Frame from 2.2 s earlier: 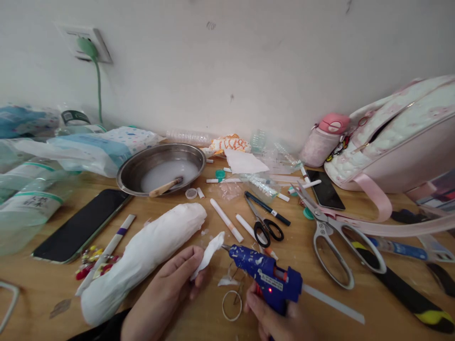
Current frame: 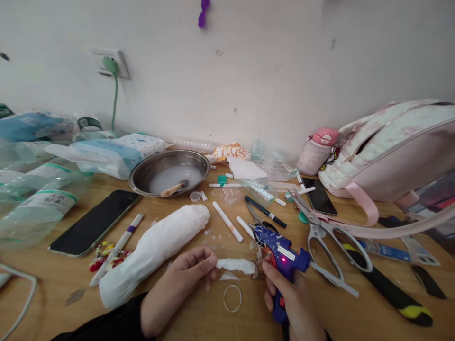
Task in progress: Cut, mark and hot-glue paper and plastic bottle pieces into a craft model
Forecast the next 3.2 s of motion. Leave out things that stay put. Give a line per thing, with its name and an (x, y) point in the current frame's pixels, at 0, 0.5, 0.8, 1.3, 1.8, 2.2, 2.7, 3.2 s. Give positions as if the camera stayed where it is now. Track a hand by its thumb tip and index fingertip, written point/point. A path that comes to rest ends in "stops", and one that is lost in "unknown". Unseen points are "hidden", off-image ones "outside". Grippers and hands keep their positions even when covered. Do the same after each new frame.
blue hot glue gun: (282, 256) (283, 263) (282, 261) (286, 257) (286, 253) (303, 245) (281, 253) (276, 256)
small white paper-wrapped piece: (235, 265) (236, 271) (237, 265) (246, 258) (247, 255) (274, 240) (250, 259) (241, 266)
left hand: (223, 257)/(216, 268) (226, 259)/(219, 273) (227, 264)/(225, 267) (219, 256)/(220, 239) (223, 261)/(212, 271) (211, 248)/(208, 261) (225, 269)/(212, 282) (226, 271)/(225, 281)
right hand: (263, 261)/(261, 262) (254, 273)/(257, 267) (256, 270)/(259, 268) (262, 265)/(265, 261) (267, 264)/(266, 262) (284, 252)/(290, 259) (264, 267)/(263, 265) (259, 273)/(256, 269)

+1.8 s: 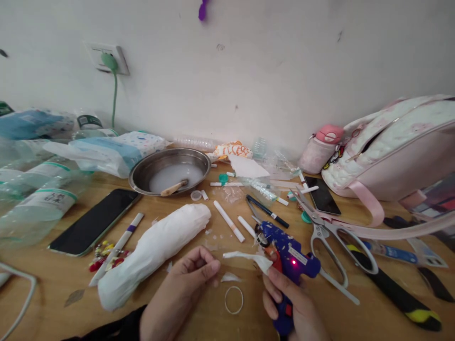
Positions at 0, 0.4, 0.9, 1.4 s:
blue hot glue gun: (289, 255) (307, 247) (284, 255) (279, 258)
small white paper-wrapped piece: (249, 257) (277, 241) (252, 261) (243, 268)
left hand: (224, 263)/(213, 273) (212, 250)/(209, 263) (227, 272)/(213, 285) (228, 273)/(226, 284)
right hand: (270, 266)/(269, 264) (288, 254)/(293, 261) (267, 270)/(265, 267) (262, 276)/(259, 271)

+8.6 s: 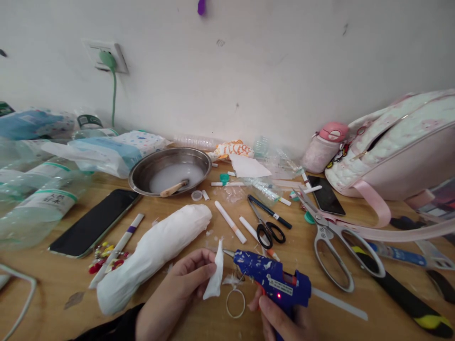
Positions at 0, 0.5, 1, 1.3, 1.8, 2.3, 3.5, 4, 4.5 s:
blue hot glue gun: hidden hidden (278, 276) (300, 255) (308, 250) (311, 254) hidden hidden hidden
small white paper-wrapped piece: (215, 273) (215, 267) (214, 261) (223, 266) (227, 268) (219, 264) (222, 268) (224, 270) (226, 272)
left hand: (224, 264)/(220, 268) (218, 258)/(210, 256) (210, 254)/(208, 252) (213, 264)/(226, 261) (212, 267)/(229, 271) (216, 283)/(225, 269) (207, 272)/(202, 282) (165, 220)/(167, 226) (209, 265)/(214, 269)

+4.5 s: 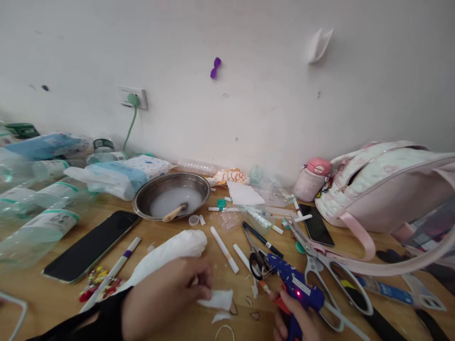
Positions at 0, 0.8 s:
small white paper-wrapped piece: (217, 300) (219, 282)
left hand: (201, 293)/(205, 298) (212, 270)/(213, 281)

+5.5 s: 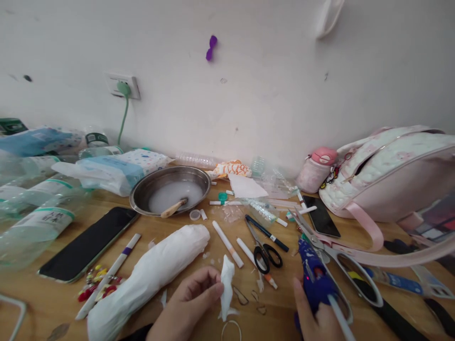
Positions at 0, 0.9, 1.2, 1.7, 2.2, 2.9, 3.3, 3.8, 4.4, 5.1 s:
small white paper-wrapped piece: (227, 284) (212, 281) (212, 280) (212, 280) (212, 278) (213, 278) (213, 278) (214, 274) (216, 277) (221, 284)
wooden-handled paintbrush: (174, 207) (164, 212) (194, 192) (220, 178) (219, 170) (206, 193) (210, 195) (227, 189) (268, 252) (256, 253)
left hand: (228, 282)/(221, 291) (216, 275)/(208, 286) (215, 275)/(206, 284) (215, 275)/(207, 285) (215, 274)/(206, 283) (215, 275)/(206, 283) (215, 273)/(206, 283) (214, 268)/(206, 282) (219, 272)/(210, 286) (227, 279)/(217, 291)

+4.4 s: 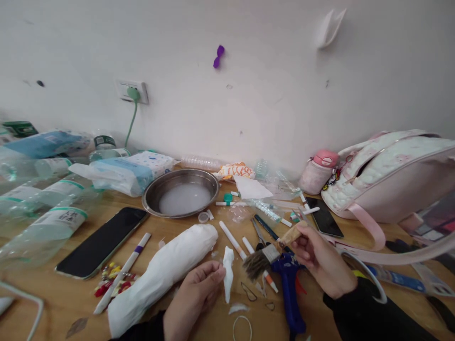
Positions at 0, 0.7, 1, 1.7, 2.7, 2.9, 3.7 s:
small white paper-wrapped piece: (228, 272) (233, 279) (233, 281) (231, 277) (228, 276) (229, 276) (225, 286)
wooden-handled paintbrush: (277, 248) (265, 251) (263, 248) (265, 242) (261, 245) (262, 240) (270, 235)
left hand: (232, 267)/(222, 281) (239, 273)/(229, 286) (237, 275)/(227, 288) (237, 273)/(227, 285) (234, 282)/(220, 297) (235, 280)/(222, 295) (228, 284)/(218, 296)
right hand: (294, 224)/(296, 237) (275, 226)/(277, 240) (275, 227)/(275, 238) (281, 224)/(282, 232) (280, 224)/(281, 235) (282, 222)/(284, 232) (292, 218)/(291, 229)

